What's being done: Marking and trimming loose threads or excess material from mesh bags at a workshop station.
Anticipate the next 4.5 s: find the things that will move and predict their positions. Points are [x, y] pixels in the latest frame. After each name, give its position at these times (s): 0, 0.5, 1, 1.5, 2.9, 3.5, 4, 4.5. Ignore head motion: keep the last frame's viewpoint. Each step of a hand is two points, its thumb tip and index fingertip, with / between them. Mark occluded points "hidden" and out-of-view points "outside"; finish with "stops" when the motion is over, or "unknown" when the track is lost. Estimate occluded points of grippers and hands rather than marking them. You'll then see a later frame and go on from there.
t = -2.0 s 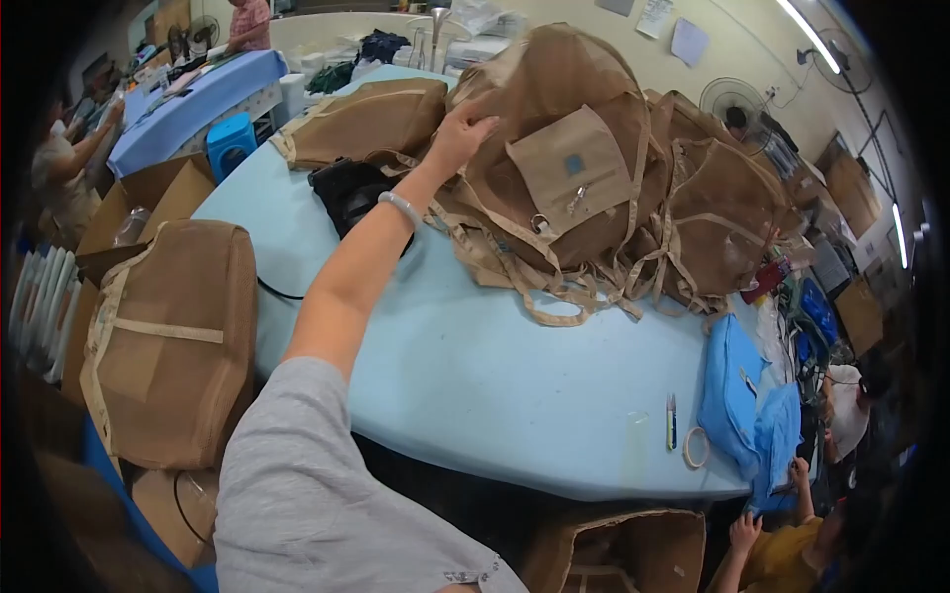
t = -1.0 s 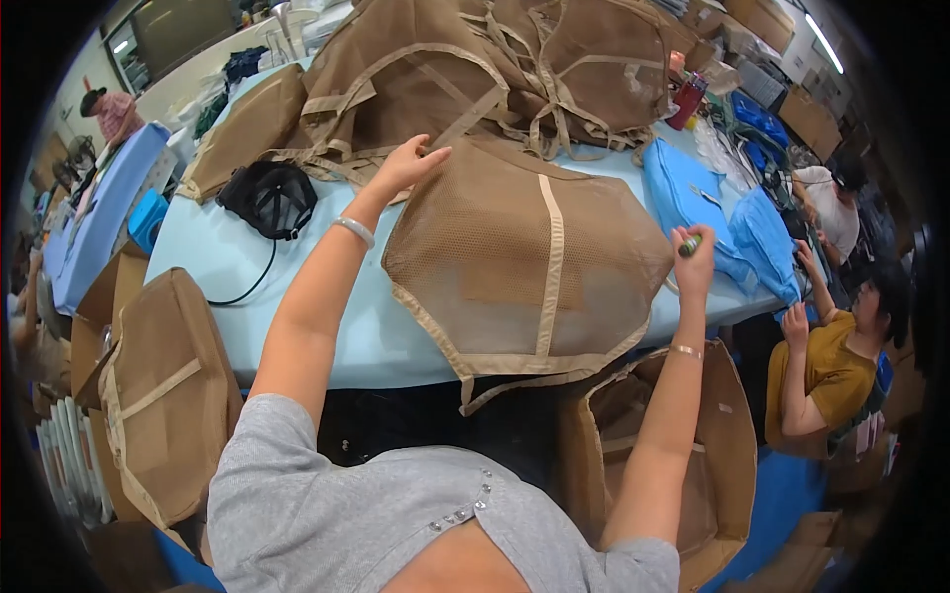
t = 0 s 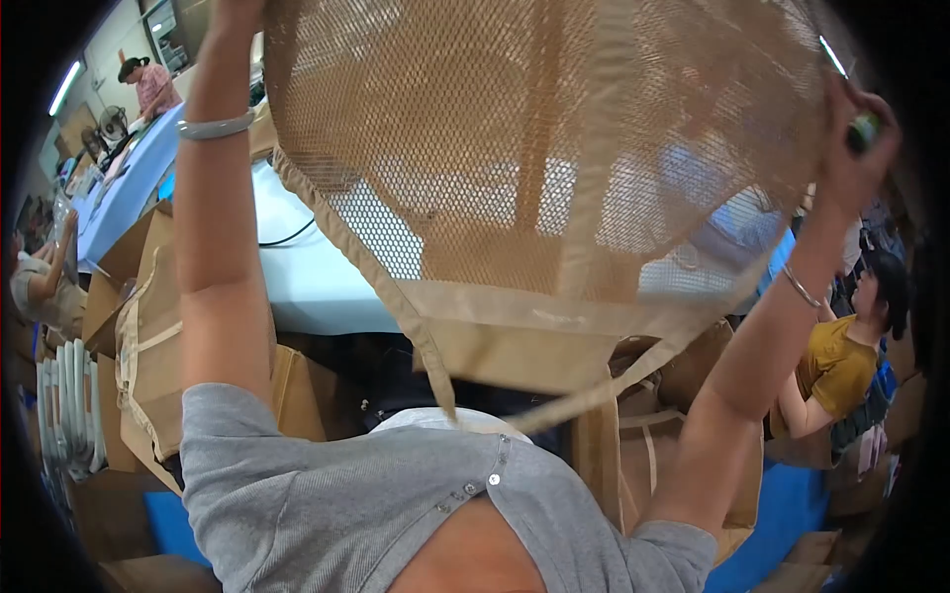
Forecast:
tan mesh tote bag: [542, 163] [499, 198] stops
green marker pen: [862, 132] [621, 147] [594, 246] [618, 255] [601, 271] [597, 273] stops
right hand: [825, 82]/[843, 92] [608, 137]/[630, 135] [578, 242]/[591, 224] [602, 239]/[600, 235] [580, 260]/[584, 266] [576, 265]/[579, 269] [576, 260]/[581, 264] [569, 263]/[574, 264]

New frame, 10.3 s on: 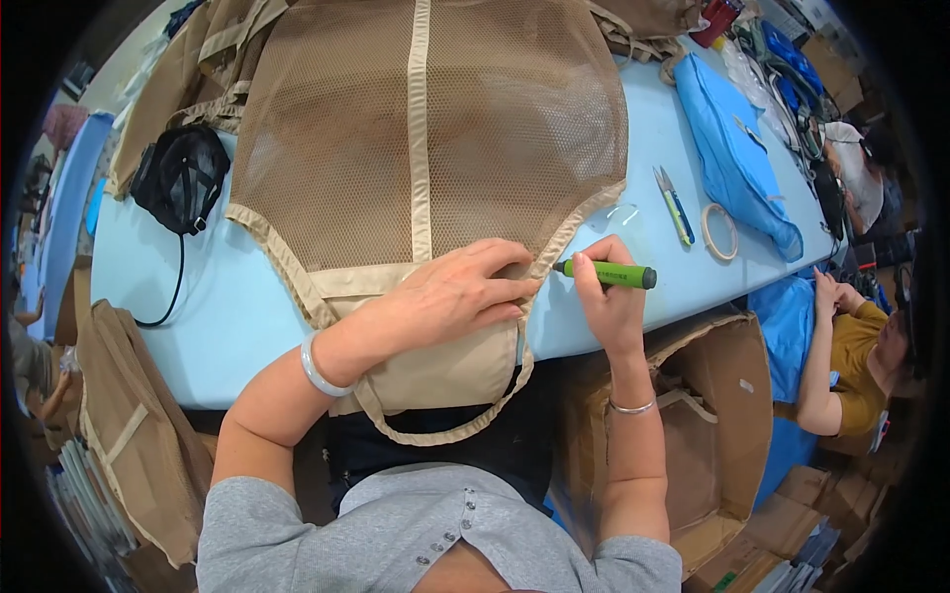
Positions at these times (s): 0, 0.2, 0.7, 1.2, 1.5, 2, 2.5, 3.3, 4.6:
tan mesh tote bag: [425, 175] [426, 174] [427, 174] [429, 160] [434, 156] [423, 152] [417, 157] stops
green marker pen: [607, 273] [612, 275] [641, 269] [638, 260] [618, 271] [554, 239] [581, 243] [567, 219] [564, 209]
left hand: [514, 315]/[539, 284] [516, 315]/[540, 284] [514, 318]/[545, 285] [510, 275]/[502, 266] [488, 235]/[477, 226] [474, 227]/[476, 222] [471, 264]/[501, 234] [474, 267]/[502, 236] [480, 269]/[498, 239]
right hand: [573, 256]/[581, 267] [579, 257]/[586, 268] [620, 246]/[615, 249] [629, 236]/[617, 234] [590, 242]/[597, 226] [527, 227]/[535, 206] [545, 226]/[551, 195] [533, 205]/[538, 214] [526, 197]/[538, 215]

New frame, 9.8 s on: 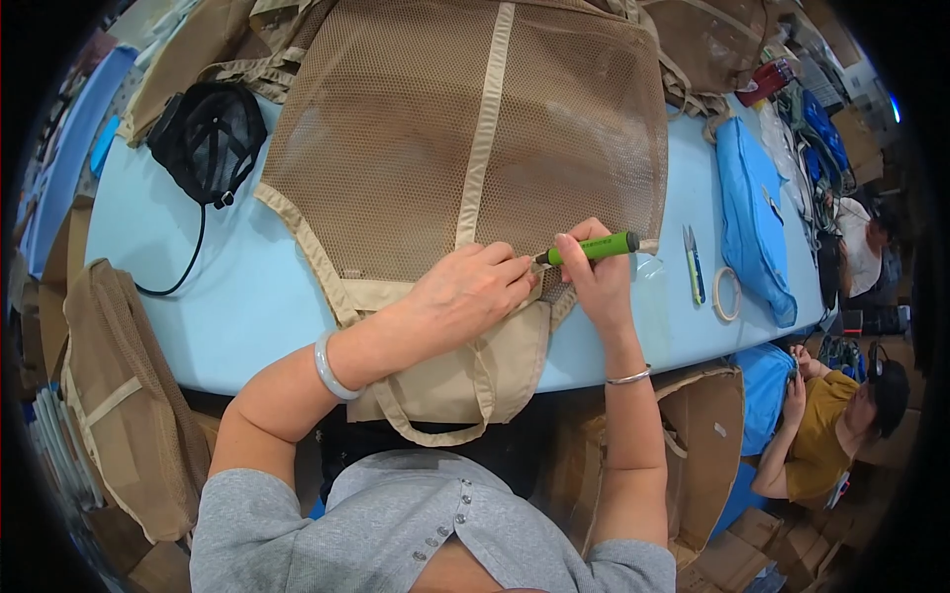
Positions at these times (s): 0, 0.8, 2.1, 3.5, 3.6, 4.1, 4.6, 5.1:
green marker pen: [589, 249] [626, 253] [668, 327] [661, 337] [654, 339] [616, 318] [612, 302] [615, 304]
left hand: [508, 299]/[529, 276] [505, 299]/[530, 276] [500, 257]/[520, 239] [532, 397]/[541, 377] [525, 403]/[536, 388] [514, 426]/[526, 408] [502, 429]/[501, 419] [498, 404]/[517, 395]
right hand: [558, 234]/[565, 251] [602, 227]/[603, 248] [672, 306]/[658, 292] [656, 311]/[663, 300] [638, 311]/[652, 304] [577, 295]/[612, 288] [572, 285]/[612, 274] [573, 285]/[616, 274]

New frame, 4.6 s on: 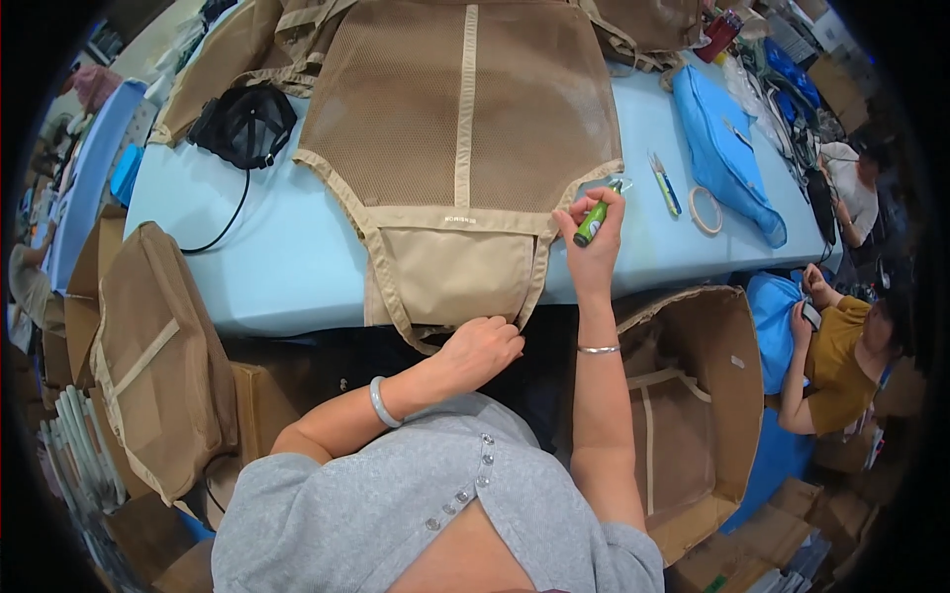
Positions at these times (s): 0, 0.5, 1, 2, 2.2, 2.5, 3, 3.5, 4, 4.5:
tan mesh tote bag: [463, 148] [460, 143] [466, 129] [464, 132] [466, 128] [463, 124] [475, 108] [471, 123] [469, 122] [467, 111]
green marker pen: [594, 219] [596, 221] [592, 214] [612, 109] [615, 120] [620, 135] [649, 161] [584, 200] [625, 249] [629, 239]
left hand: [515, 358]/[513, 347] [508, 327]/[523, 313] [523, 322]/[535, 295] [488, 288]/[495, 280] [470, 243]/[475, 239] [459, 195]/[459, 192] [512, 167]/[537, 150] [524, 264]/[546, 249] [524, 225]/[538, 196] [543, 210]/[555, 185]
right hand: [557, 211]/[587, 194] [558, 210]/[591, 195] [552, 200]/[589, 184] [563, 94]/[602, 73] [567, 105]/[604, 86] [573, 116]/[609, 98] [606, 140]/[642, 124] [552, 194]/[577, 174] [608, 229]/[609, 214] [615, 220]/[610, 205]

